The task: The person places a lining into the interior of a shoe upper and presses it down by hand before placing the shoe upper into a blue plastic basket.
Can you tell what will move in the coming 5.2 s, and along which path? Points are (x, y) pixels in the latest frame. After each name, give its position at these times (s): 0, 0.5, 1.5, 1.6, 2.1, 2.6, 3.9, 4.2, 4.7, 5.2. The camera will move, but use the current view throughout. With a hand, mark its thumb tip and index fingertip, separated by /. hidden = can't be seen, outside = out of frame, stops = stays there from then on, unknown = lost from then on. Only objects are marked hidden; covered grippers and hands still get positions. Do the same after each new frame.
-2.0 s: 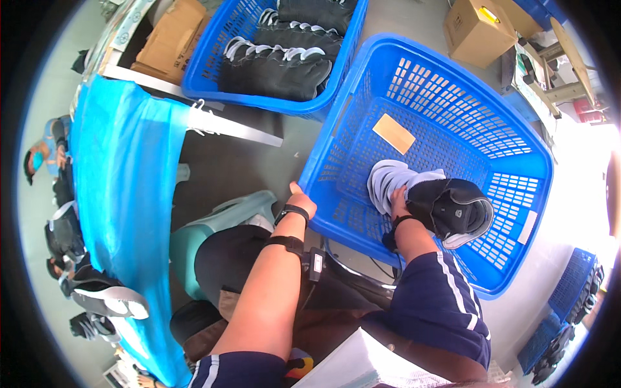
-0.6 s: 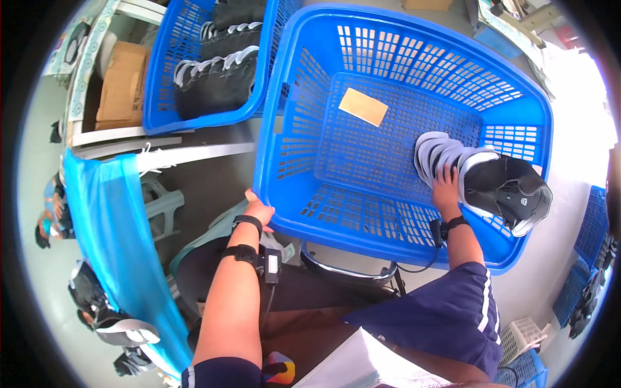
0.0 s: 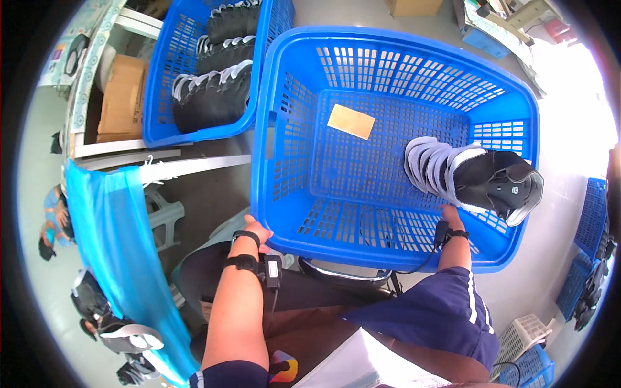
blue plastic basket with tan label: (393, 147) (393, 151) (387, 150) (388, 151) (379, 149) (382, 151) (387, 146) (384, 145) (383, 135) (368, 182)
stack of black and white shoe uppers: (473, 178) (473, 182) (461, 188) (463, 188) (477, 122) (480, 115) (485, 131) stops
left hand: (270, 232)/(248, 215) (264, 230)/(243, 214) (255, 232)/(237, 217) (256, 231)/(239, 217) (252, 233)/(235, 218) (251, 234)/(234, 218) (113, 234)/(74, 208) (122, 256)/(87, 229) (127, 242)/(91, 223) outside
right hand: (435, 204)/(440, 196) (460, 197)/(447, 195) (419, 192)/(422, 187) (426, 193)/(425, 185) (448, 147)/(447, 149) (446, 138)/(449, 142) (377, 271)/(377, 247) (376, 270)/(375, 245) (380, 250)/(380, 228) (355, 159)/(349, 178)

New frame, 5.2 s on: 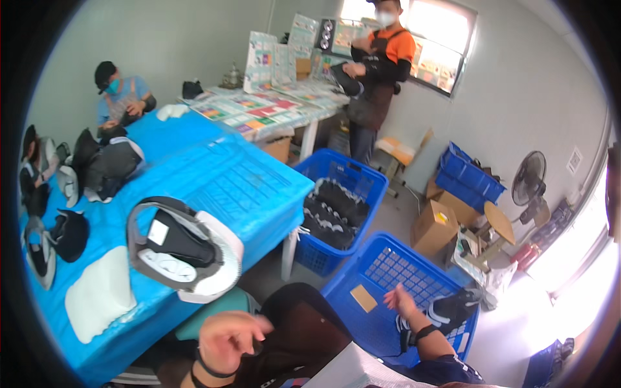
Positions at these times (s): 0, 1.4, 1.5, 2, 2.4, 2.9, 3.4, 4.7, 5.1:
blue plastic basket with tan label: (398, 299) (401, 304) (400, 304) (409, 297) (416, 292) (414, 283) (415, 286) (389, 285) (390, 290)
left hand: (227, 342)/(255, 341) (212, 358)/(220, 357) (212, 358)/(219, 356) (207, 362)/(213, 359) (206, 359)/(211, 355) (222, 359)/(225, 359) (223, 362)/(227, 362) (246, 363)/(240, 361) (245, 363)/(242, 358)
right hand: (400, 285)/(387, 298) (351, 342)/(356, 339) (350, 339)/(357, 338) (362, 309)/(370, 313) (372, 291)/(378, 295) (382, 311)/(393, 303) (389, 335)/(397, 335) (320, 327)/(320, 318) (391, 303)/(398, 292)

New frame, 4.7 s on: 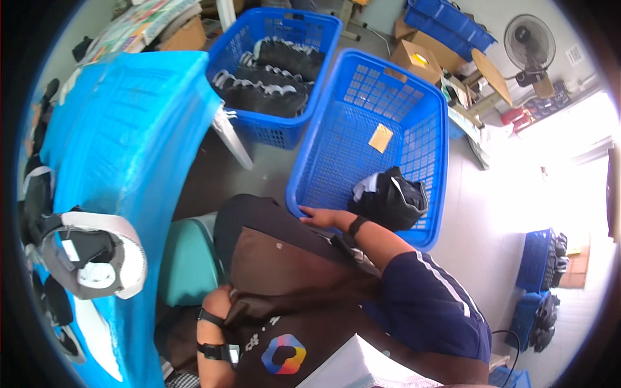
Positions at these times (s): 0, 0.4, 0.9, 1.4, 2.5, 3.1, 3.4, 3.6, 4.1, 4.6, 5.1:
stack of black and white shoe uppers: (390, 199) (390, 199) (386, 203) (378, 195) (389, 192) (390, 187) (386, 188) (378, 187) (391, 204) (376, 205) (356, 203)
left hand: (236, 293)/(231, 292) (235, 295)/(230, 289) (232, 292)/(228, 288) (235, 293)/(235, 286) (380, 228)/(372, 202) (386, 230)/(383, 211) (386, 228)/(380, 212) (377, 226)/(370, 212) (380, 235)/(377, 213) (374, 235)/(373, 211) (369, 241)/(354, 217)
right hand: (300, 219)/(299, 205) (377, 174)/(384, 159) (417, 195)/(413, 187) (394, 193)/(389, 186) (396, 227)/(401, 212) (395, 207)/(399, 197) (392, 205)/(396, 199) (380, 206)/(384, 199) (406, 205)/(399, 209) (376, 214)/(373, 215) (357, 204)/(352, 203)

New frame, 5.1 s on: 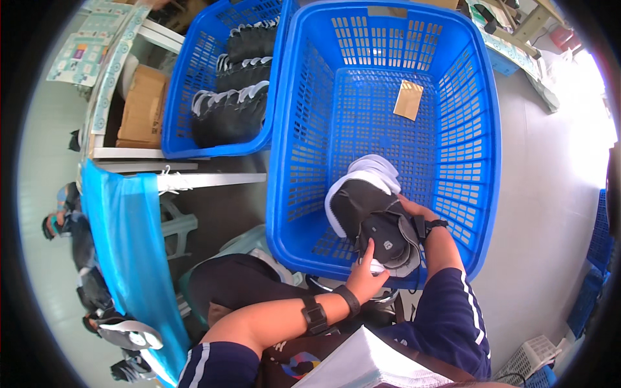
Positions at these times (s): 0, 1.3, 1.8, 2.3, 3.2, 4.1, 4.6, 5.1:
blue plastic basket with tan label: (383, 141) (383, 141) (383, 141) (378, 134) (377, 132) (368, 136) stops
stack of black and white shoe uppers: (374, 211) (348, 208) (337, 225) (333, 230) (352, 216) (375, 190) (366, 201) (341, 209)
left hand: (385, 270)/(367, 238) (365, 250)/(338, 228) (276, 179)/(258, 164) (276, 185)/(262, 173) (286, 175)/(269, 165) (350, 215)/(338, 204) (329, 211)/(324, 190) (269, 182)/(275, 162)
right hand: (388, 196)/(386, 191) (378, 184)/(370, 191) (357, 190)/(361, 183) (346, 187)/(351, 181) (402, 185)/(398, 186) (419, 173)/(415, 157) (393, 203)/(391, 187) (371, 212)/(380, 191)

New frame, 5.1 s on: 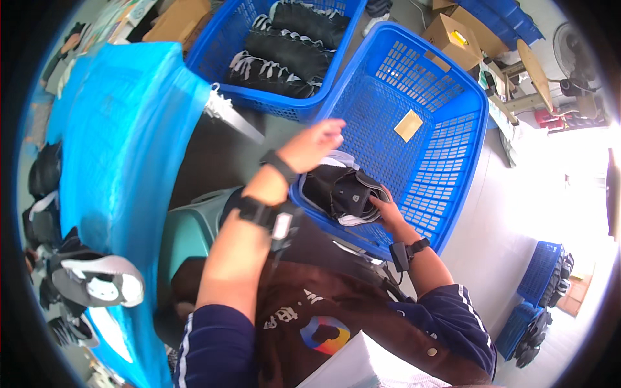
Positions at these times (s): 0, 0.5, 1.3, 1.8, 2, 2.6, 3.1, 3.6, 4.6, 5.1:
stack of black and white shoe uppers: (342, 190) (344, 190) (351, 184) (346, 182) (340, 191) (346, 207) stops
left hand: (337, 143)/(341, 130) (205, 323)/(201, 314) (217, 369)/(216, 366) (224, 369)/(220, 365) (229, 378)/(222, 373) outside outside outside outside (270, 374)/(270, 373)
right hand: (372, 199)/(379, 186) (373, 215)/(395, 192) (370, 210)/(369, 204) (357, 208)/(356, 201) (351, 215)/(356, 202) (268, 302)/(266, 297) (282, 306)/(268, 302) outside (484, 374)/(475, 371) (387, 272)/(387, 265)

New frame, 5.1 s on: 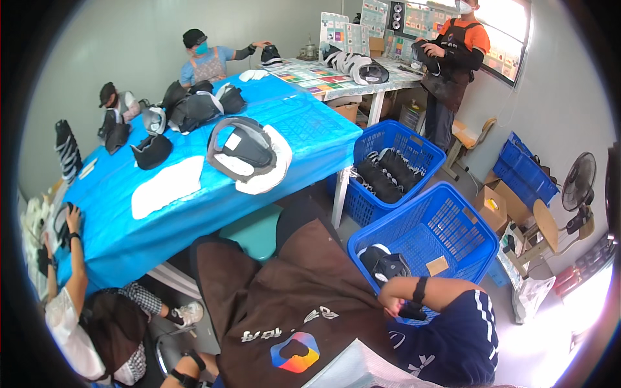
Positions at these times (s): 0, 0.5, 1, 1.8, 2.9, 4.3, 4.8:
left hand: (228, 367)/(227, 368) (234, 342)/(233, 343) (237, 337)/(235, 337) (96, 256)/(99, 255) (184, 247)/(182, 251) (199, 275)/(218, 278) (203, 308)/(225, 295)
right hand: (397, 315)/(399, 310) (371, 296)/(360, 291) (361, 269)/(356, 267) (394, 317)/(389, 317) (382, 284)/(383, 283) (315, 254)/(298, 250) (307, 299)/(296, 292)

